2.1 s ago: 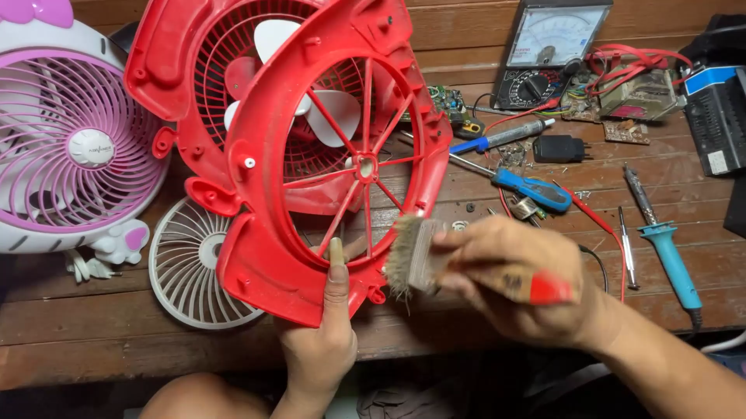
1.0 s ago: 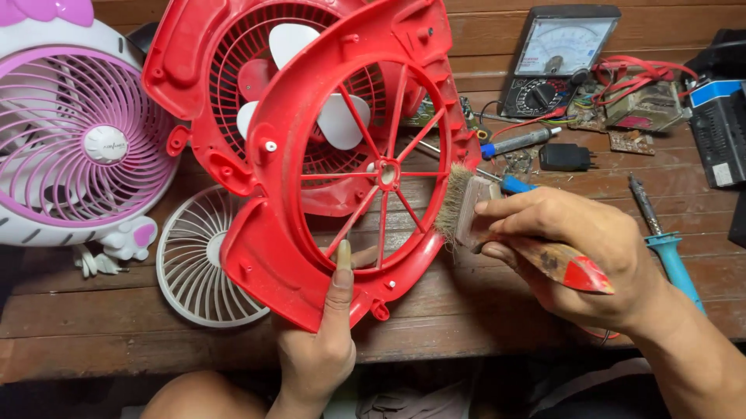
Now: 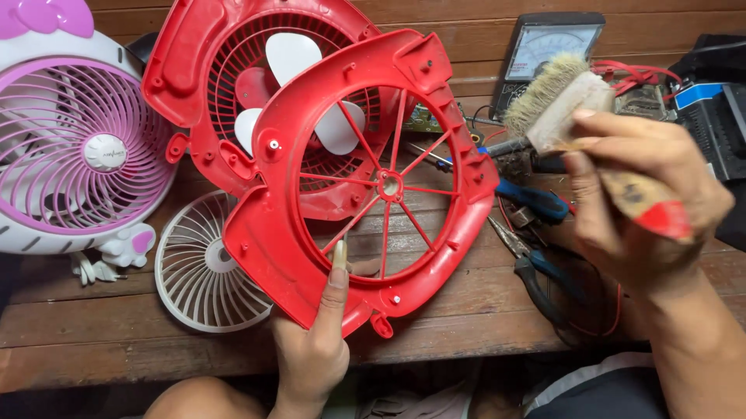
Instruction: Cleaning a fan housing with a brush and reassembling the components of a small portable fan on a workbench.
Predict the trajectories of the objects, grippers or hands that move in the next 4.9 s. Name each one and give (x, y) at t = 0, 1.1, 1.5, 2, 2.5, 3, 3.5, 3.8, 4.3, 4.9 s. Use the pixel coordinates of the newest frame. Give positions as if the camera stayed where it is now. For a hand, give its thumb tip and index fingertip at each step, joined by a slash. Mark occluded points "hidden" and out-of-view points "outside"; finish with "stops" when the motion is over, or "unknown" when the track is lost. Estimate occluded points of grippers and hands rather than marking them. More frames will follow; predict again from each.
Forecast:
red car-shaped fan front housing: (367, 189) (345, 182) (332, 182) (370, 216) (389, 228) (383, 223) (387, 221) (378, 218) (326, 197) (383, 212)
wooden paintbrush with red tip: (594, 145) (539, 185) (550, 184) (583, 167) (565, 170) (578, 159) (566, 177) (591, 187) (652, 150) (555, 211)
left hand: (341, 275)/(339, 245) (328, 275)/(334, 245) (316, 271)/(311, 243) (337, 294)/(348, 265) (355, 305)/(373, 282) (348, 297)/(362, 282) (355, 299)/(362, 276) (349, 295)/(365, 283) (309, 288)/(302, 258) (360, 294)/(374, 285)
right hand: (572, 147)/(588, 147) (549, 202)/(525, 197) (563, 180)/(532, 188) (571, 176)/(611, 162) (548, 168)/(579, 149) (555, 156)/(580, 147) (542, 179)/(569, 165) (563, 191)/(587, 179) (651, 143)/(707, 119) (534, 197)/(548, 180)

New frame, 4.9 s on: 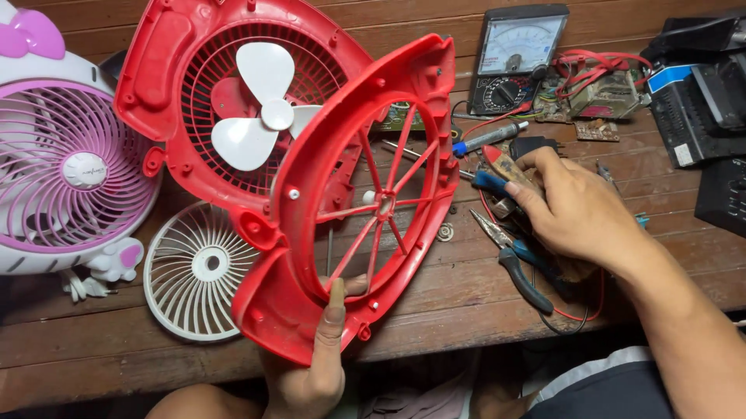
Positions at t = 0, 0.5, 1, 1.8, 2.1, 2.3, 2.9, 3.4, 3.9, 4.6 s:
red car-shaped fan front housing: (359, 212) (481, 251) (464, 260) (542, 112) (454, 140) (470, 131) (448, 165) (506, 112) (514, 87) (507, 98)
wooden paintbrush with red tip: (534, 200) (520, 204) (515, 221) stops
left hand: (339, 293)/(355, 284) (350, 337)/(373, 308) (377, 304)/(385, 317) (217, 270)/(243, 205) (209, 274)/(300, 178) (222, 265)/(298, 192) (250, 309)/(354, 214) (355, 285)/(348, 254) (200, 314)/(194, 318) (170, 321)/(170, 330)
right hand: (513, 188)/(527, 169) (521, 174)/(522, 170) (688, 103)/(579, 136) (571, 130)/(575, 142) (565, 135)/(558, 127) (566, 135)/(557, 121) (547, 151)/(547, 144) (604, 124)/(600, 128) (585, 178)/(571, 162) (604, 121)/(584, 132)

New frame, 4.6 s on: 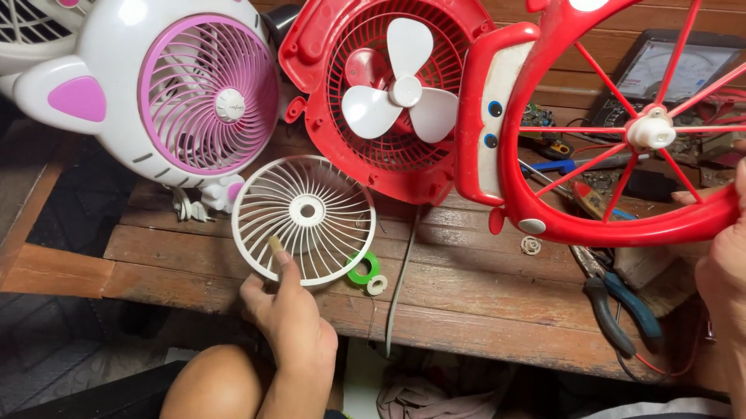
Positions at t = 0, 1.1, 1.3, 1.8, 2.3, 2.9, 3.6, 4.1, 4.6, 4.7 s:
red car-shaped fan front housing: (629, 122) (500, 167) (485, 176) (474, 191) (505, 224) (478, 233) (475, 235) (477, 248) (483, 252) (492, 246)
round white fan grille: (304, 216) (472, 260) (480, 262) (457, 247) (494, 268) (504, 239) (490, 251) (487, 258) (493, 265) (500, 259)
left hand: (266, 254)/(260, 262) (363, 259)/(348, 227) (376, 249)/(368, 223) (356, 237)/(355, 213) (393, 246)/(396, 237) (379, 229)/(378, 223) (379, 231)/(376, 229) (376, 232)/(378, 234) (378, 232)/(378, 228) (392, 233)/(378, 210)
right hand: (743, 168)/(710, 176) (566, 246)/(560, 230) (546, 254)/(540, 230) (613, 249)/(591, 248) (569, 284)/(583, 229) (579, 237)/(596, 202) (569, 232)/(592, 220) (563, 221)/(578, 212) (551, 237)/(577, 186) (568, 222)/(583, 186)

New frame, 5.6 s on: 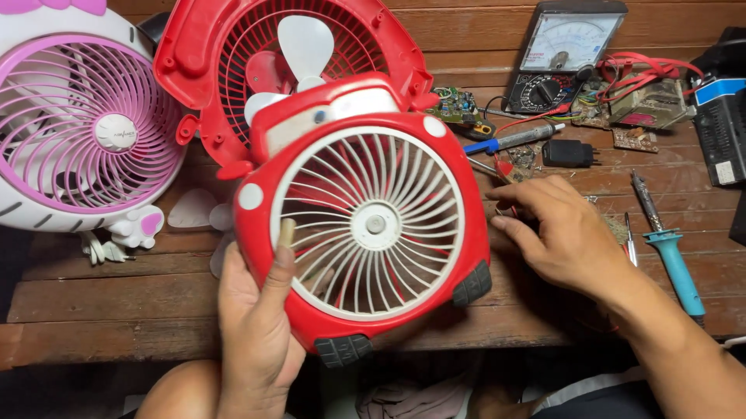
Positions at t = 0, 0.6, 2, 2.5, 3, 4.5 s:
red car-shaped fan front housing: (361, 215) (325, 200) (446, 308) (440, 286) (443, 275) (448, 272)
wooden paintbrush with red tip: (606, 227) (606, 227) (606, 227) (606, 227) (606, 227) (559, 172)
round white fan grille: (369, 223) (332, 206) (452, 314) (447, 287) (447, 280) (447, 277)
small white grille cap: hidden hidden (529, 213) (522, 216) (503, 225) (390, 221)
left hand: (287, 244)/(274, 225) (245, 242)/(238, 217) (388, 310)/(377, 283) (382, 283)/(342, 265) (404, 284)/(377, 264) (386, 211)/(396, 193)
right hand: (500, 223)/(493, 198) (487, 227)/(476, 230) (533, 216)/(531, 201) (528, 219)/(526, 203) (513, 231)/(504, 215) (558, 188)/(573, 174)

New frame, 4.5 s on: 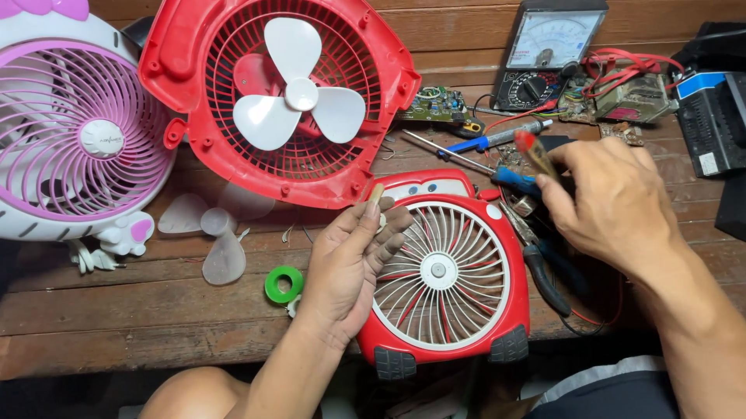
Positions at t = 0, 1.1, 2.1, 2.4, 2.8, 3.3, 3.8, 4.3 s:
wooden paintbrush with red tip: (545, 166) (538, 172) (556, 173) (549, 181) (546, 187) (474, 240) (573, 155) (575, 170)
small white grille cap: (380, 220) (395, 225) (383, 222) (377, 213) (387, 225) (398, 230) (411, 235) (426, 242)
left hand: (376, 209)/(386, 192) (390, 214)/(406, 187) (398, 218)/(385, 202) (368, 206)/(381, 210) (382, 215)/(387, 214) (361, 198)/(366, 176) (384, 209)/(382, 209) (450, 258)/(420, 219)
right hand: (545, 182)/(559, 168) (544, 184)/(541, 153) (579, 169)/(570, 150) (567, 180)/(557, 161) (558, 182)/(533, 168) (469, 264)/(487, 231) (595, 155)/(611, 124) (563, 160)/(579, 121)

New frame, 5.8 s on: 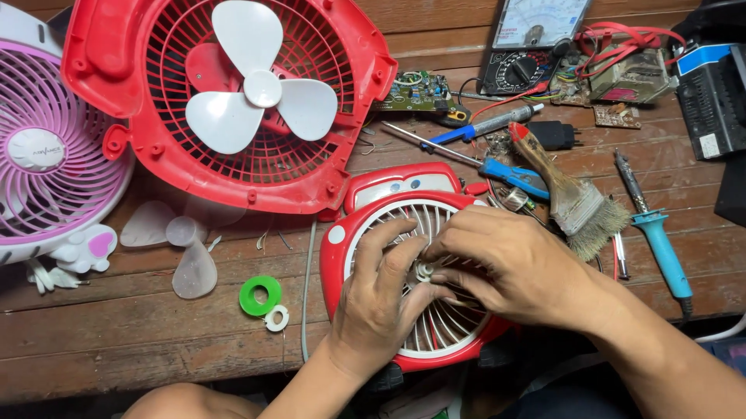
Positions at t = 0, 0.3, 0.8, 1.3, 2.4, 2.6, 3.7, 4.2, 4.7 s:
left hand: (450, 281)/(421, 240) (444, 273)/(414, 235) (360, 216)/(359, 201) (377, 226)/(361, 205) (394, 241)/(384, 227) (392, 251)/(390, 238) stops
right hand: (433, 275)/(431, 260) (425, 273)/(428, 258) (429, 271)/(435, 265) (430, 275)/(437, 261) (423, 272)/(437, 271) (425, 270)/(437, 270) (424, 272)/(429, 279) (423, 278)/(417, 279) (412, 275)/(398, 251)

